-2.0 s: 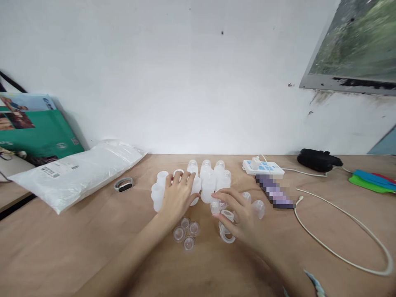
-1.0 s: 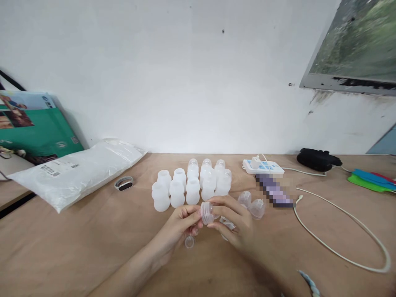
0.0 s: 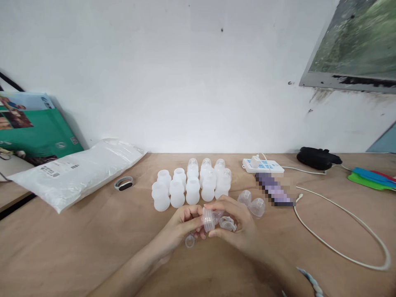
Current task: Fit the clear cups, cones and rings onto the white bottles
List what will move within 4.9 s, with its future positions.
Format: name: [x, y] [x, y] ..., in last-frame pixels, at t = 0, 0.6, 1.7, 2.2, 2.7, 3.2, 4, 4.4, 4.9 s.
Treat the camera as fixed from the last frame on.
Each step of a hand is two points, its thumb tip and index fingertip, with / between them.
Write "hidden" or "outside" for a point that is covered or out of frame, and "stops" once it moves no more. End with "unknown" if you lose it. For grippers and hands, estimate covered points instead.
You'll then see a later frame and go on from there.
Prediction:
translucent screw ring: [209, 219] [213, 219] [220, 200] [221, 198] [245, 180] [242, 219] [242, 226] stops
clear cone-shaped nipple: [213, 218] [206, 221] [198, 217] [196, 224] stops
clear domed cup: [210, 175] [210, 175] [210, 175] [210, 175] [210, 175] [210, 175] [210, 175] [218, 180] [230, 188]
translucent screw ring: [209, 181] [209, 181] [209, 181] [209, 181] [209, 181] [209, 181] [209, 181] [215, 184] [223, 190]
left hand: [212, 218]/[212, 227] [208, 219]/[203, 228] [193, 209]/[193, 219] [190, 213]/[191, 224] [190, 204]/[195, 209] [192, 204]/[197, 208] [192, 204]/[197, 209] [190, 206]/[197, 209] [202, 215]/[203, 196]
right hand: [207, 232]/[205, 211] [216, 237]/[208, 209] [220, 199]/[216, 200] [222, 195]/[217, 197] [244, 184]/[242, 176] [243, 230]/[238, 218] [230, 210]/[230, 209] [211, 186]/[205, 170] [228, 190]/[225, 180]

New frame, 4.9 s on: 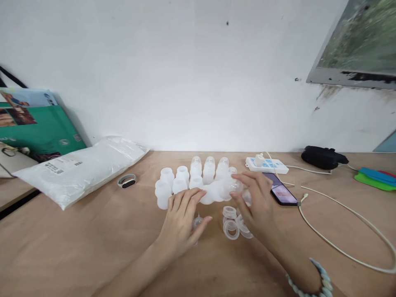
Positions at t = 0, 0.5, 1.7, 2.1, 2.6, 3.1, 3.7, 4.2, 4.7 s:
white plastic bottle: [214, 192] [209, 218] [213, 223] [214, 222] [212, 221] [211, 221] [209, 222] [206, 222] [206, 220]
clear domed cup: [235, 187] [236, 205] [249, 188] [251, 194] stops
translucent screw ring: [228, 189] [225, 209] [230, 210] [230, 210] [228, 209] [225, 207] [225, 208] [223, 204] [223, 205]
left hand: [206, 214]/[206, 195] [201, 223]/[209, 207] [221, 238]/[219, 226] [222, 240]/[219, 227] [222, 237]/[219, 223] [220, 235]/[215, 225] [219, 243]/[219, 225] [217, 235]/[215, 228] [217, 236]/[216, 221]
right hand: [234, 189]/[229, 179] [223, 199]/[229, 207] [253, 176]/[250, 188] [243, 188]/[252, 191] [235, 183]/[241, 194] [217, 208]/[220, 204] [219, 210]/[221, 206] [225, 208]/[216, 199] [221, 209]/[217, 197]

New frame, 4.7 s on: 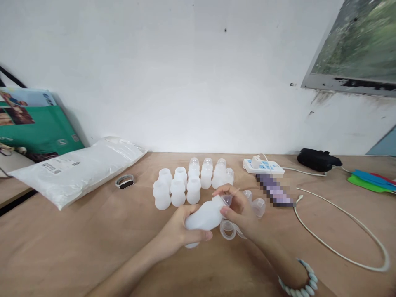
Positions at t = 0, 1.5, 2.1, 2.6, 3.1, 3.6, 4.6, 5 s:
white plastic bottle: [203, 219] [201, 219] [210, 194] [209, 195] [209, 187] stops
translucent screw ring: [220, 205] [228, 201] [237, 183] [239, 183] [238, 183] [223, 195] [206, 217] [211, 216]
clear cone-shaped nipple: [227, 200] [236, 196] [244, 183] [245, 185] [244, 185] [230, 194] [213, 217] [204, 219]
left hand: [214, 235]/[213, 221] [212, 225]/[210, 222] [211, 204]/[214, 189] [208, 200]/[210, 179] [206, 216]/[209, 221] [208, 207]/[215, 205] [213, 216]/[208, 223] [208, 215]/[202, 223]
right hand: [218, 209]/[214, 197] [233, 211]/[229, 194] [237, 190]/[236, 176] [236, 189]/[236, 176] [236, 188]/[236, 176] [221, 202]/[222, 187] [202, 229]/[199, 209] [209, 229]/[205, 206]

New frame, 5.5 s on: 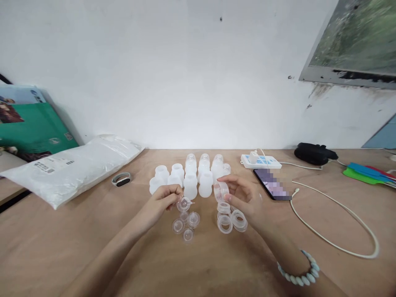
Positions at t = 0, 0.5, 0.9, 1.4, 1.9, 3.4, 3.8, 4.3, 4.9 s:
translucent screw ring: [222, 191] [220, 208] [208, 215] [209, 219] stops
clear cone-shaped nipple: [184, 204] [176, 212] [176, 214] hidden hidden hidden hidden hidden hidden
white plastic bottle: [222, 185] [222, 185] [222, 185] [219, 189] [225, 186] [200, 222] [204, 218] [201, 220] [198, 209]
clear domed cup: [226, 169] [226, 169] [226, 169] [225, 170] [234, 177] [228, 201] [230, 198] [232, 199] [231, 188]
translucent screw ring: [224, 175] [224, 175] [224, 175] [228, 177] [232, 180] [220, 209] [222, 204] [222, 205] [212, 196]
clear cone-shaped nipple: hidden hidden hidden hidden hidden [227, 203] [228, 199] [228, 200] [218, 189]
left hand: [183, 199]/[178, 206] [176, 216]/[175, 223] [178, 210]/[172, 219] [179, 201]/[175, 211] [182, 199]/[181, 207] [208, 243]/[213, 225] [214, 236]/[218, 216] [212, 237]/[214, 222] [210, 222]/[208, 205]
right hand: [221, 195]/[218, 182] [220, 213]/[210, 206] [211, 219]/[199, 212] [216, 191]/[210, 192] [230, 179]/[227, 169] [221, 193]/[224, 207] [224, 190]/[225, 202] [224, 189]/[222, 201] [229, 186]/[227, 184]

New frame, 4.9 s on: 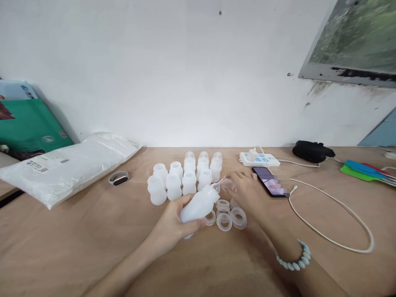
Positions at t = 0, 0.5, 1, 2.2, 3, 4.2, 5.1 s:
white plastic bottle: [197, 208] [198, 207] [201, 213] [196, 205] [189, 191] [218, 179] [218, 179]
translucent screw ring: [211, 195] [212, 195] [215, 201] [212, 197] [222, 188] [227, 187] [205, 203]
clear cone-shaped nipple: [217, 187] [218, 188] [221, 195] [218, 195] [229, 188] [232, 189] [212, 201]
left hand: [210, 221]/[207, 204] [209, 220]/[207, 202] [212, 226]/[211, 214] [193, 213]/[195, 201] [195, 198]/[196, 189] [182, 192]/[187, 182] [199, 205]/[201, 211]
right hand: [228, 184]/[226, 182] [231, 188]/[226, 194] [206, 202]/[213, 201] [210, 209]/[205, 179] [219, 193]/[218, 175] [224, 187]/[221, 176] [201, 215]/[205, 198]

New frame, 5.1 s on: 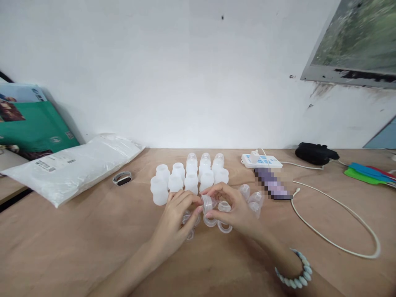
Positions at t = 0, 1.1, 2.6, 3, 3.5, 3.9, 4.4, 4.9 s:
translucent screw ring: [207, 204] [207, 211] [211, 215] [211, 214] [211, 214] [211, 214] [211, 214] hidden
clear cone-shaped nipple: [214, 202] [201, 211] [201, 231] [201, 231] [201, 231] [200, 227] stops
white bottle with clear cap: [218, 163] [218, 163] [218, 163] [218, 163] [229, 158] [222, 180] [213, 185] [202, 207]
left hand: [201, 206]/[203, 211] [202, 208]/[192, 217] [193, 219]/[191, 230] [193, 225]/[192, 232] [192, 220]/[197, 223] [191, 220]/[197, 228] [184, 204]/[189, 205] [189, 211]/[196, 198]
right hand: [203, 215]/[207, 199] [203, 219]/[202, 202] [210, 211]/[207, 205] [221, 168]/[218, 161] [234, 154]/[230, 148] [237, 170]/[236, 161] [229, 179]/[230, 166] [205, 209]/[208, 200]

